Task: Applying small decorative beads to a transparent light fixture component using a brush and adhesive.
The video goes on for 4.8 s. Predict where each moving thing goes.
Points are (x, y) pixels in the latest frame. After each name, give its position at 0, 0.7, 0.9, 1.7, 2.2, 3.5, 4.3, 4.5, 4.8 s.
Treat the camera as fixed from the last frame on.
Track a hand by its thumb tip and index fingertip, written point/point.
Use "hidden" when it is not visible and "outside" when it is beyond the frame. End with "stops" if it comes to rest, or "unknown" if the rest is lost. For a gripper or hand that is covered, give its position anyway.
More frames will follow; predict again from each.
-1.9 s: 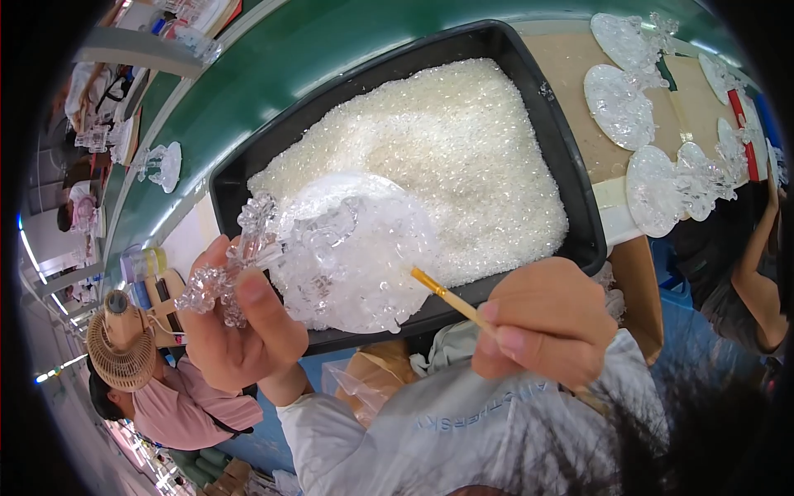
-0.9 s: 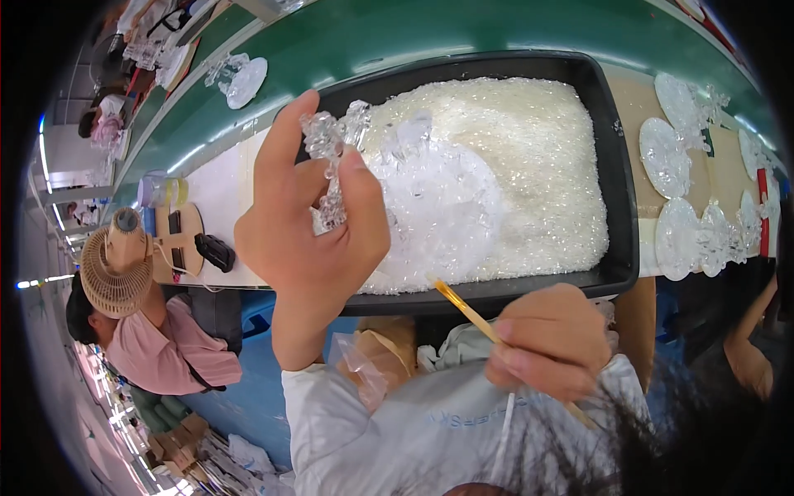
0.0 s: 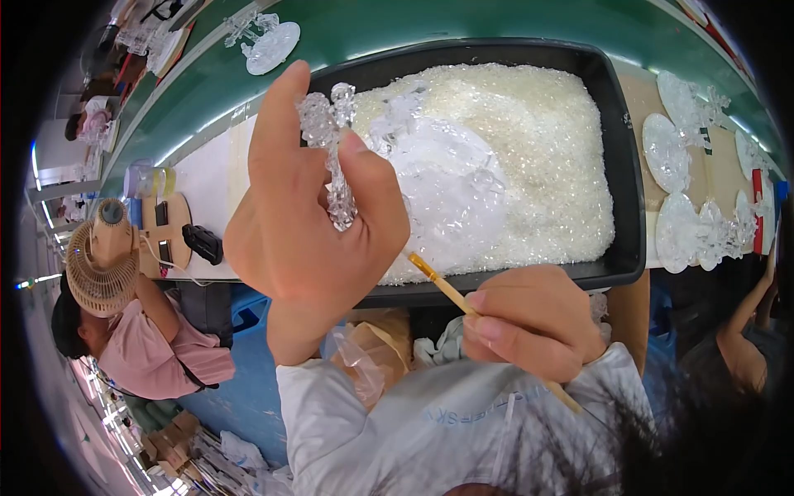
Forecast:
clear ornament with round white base: (416, 184) (521, 155) (586, 131) (453, 201) (477, 179) outside outside stops
clear ornament with round white base: (268, 45) (268, 45) (268, 45) (268, 45) (268, 45) (268, 45) (357, 173) (361, 179) (369, 174)
small wooden brush with gold ferrule: (484, 322) (511, 330) (631, 290) (575, 290) (583, 295) (621, 278) (482, 134) (537, 129) (499, 164)
left hand: (341, 132)/(306, 61) (344, 144)/(311, 84) (358, 133)/(326, 92) (438, 287)/(384, 274) (401, 259)/(368, 214) outside (327, 141)/(321, 115) (324, 190)/(328, 129) (305, 175)/(316, 167)
right hand: (464, 323)/(487, 315) (483, 341)/(520, 336) (579, 338)/(630, 317) (547, 299)/(587, 294) (550, 324)/(603, 305) (599, 268)/(620, 260) (467, 150)/(469, 153) (534, 160)/(538, 161) (499, 185)/(497, 185)

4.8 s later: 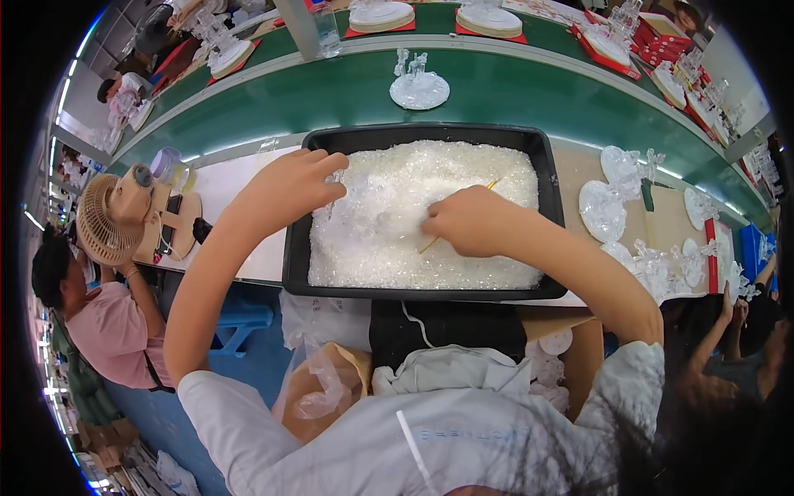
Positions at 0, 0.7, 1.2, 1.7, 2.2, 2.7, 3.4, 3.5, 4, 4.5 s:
clear ornament with round white base: (362, 208) (385, 219) (425, 218) (392, 218) (419, 187) (421, 190) (407, 192) (400, 186) (408, 185) (417, 175)
small wooden brush with gold ferrule: (457, 217) (486, 248) (477, 255) (511, 214) (481, 190) (481, 171) hidden hidden hidden hidden
left hand: (318, 199)/(327, 195) (371, 243)/(350, 227) (415, 209)/(396, 211) (366, 206)/(348, 213) (385, 223)/(368, 209) (388, 240)/(386, 232) (355, 201)/(352, 208) (352, 199)/(351, 208) (343, 193)/(346, 200) (345, 184)/(351, 187)
right hand: (455, 232)/(454, 233) (490, 264)/(482, 265) (484, 272)/(455, 271) (506, 213)/(482, 190) (471, 205)/(444, 191) (463, 195)/(457, 146) (470, 216)/(432, 152) (490, 180)/(479, 107) (473, 220)/(431, 146) (509, 180)/(525, 103)

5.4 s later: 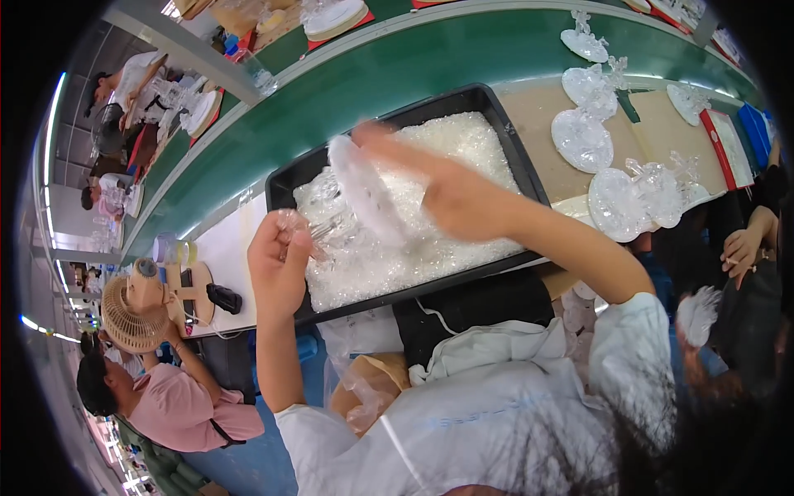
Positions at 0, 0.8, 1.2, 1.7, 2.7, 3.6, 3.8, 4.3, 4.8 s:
clear ornament with round white base: (351, 198) (375, 158) (363, 165) (368, 161) (335, 206) stops
small wooden brush with gold ferrule: hidden (472, 195) (472, 193) (471, 191) (440, 245) (436, 263) (438, 265) (433, 270) (420, 273)
left hand: (302, 232)/(303, 227) (339, 196)/(323, 167) (302, 217)/(294, 183) (322, 191)/(302, 143) (302, 202)/(300, 202) (307, 213)/(294, 212) (306, 211)/(295, 210) (301, 213)/(297, 211) (310, 208)/(299, 209)
right hand: (444, 174)/(385, 104) (460, 204)/(412, 127) (458, 207)/(391, 153) (460, 203)/(405, 147) (465, 257)/(464, 224) (443, 276)/(441, 266) (446, 276)/(446, 269) (433, 290)/(434, 273) (422, 300)/(421, 280)

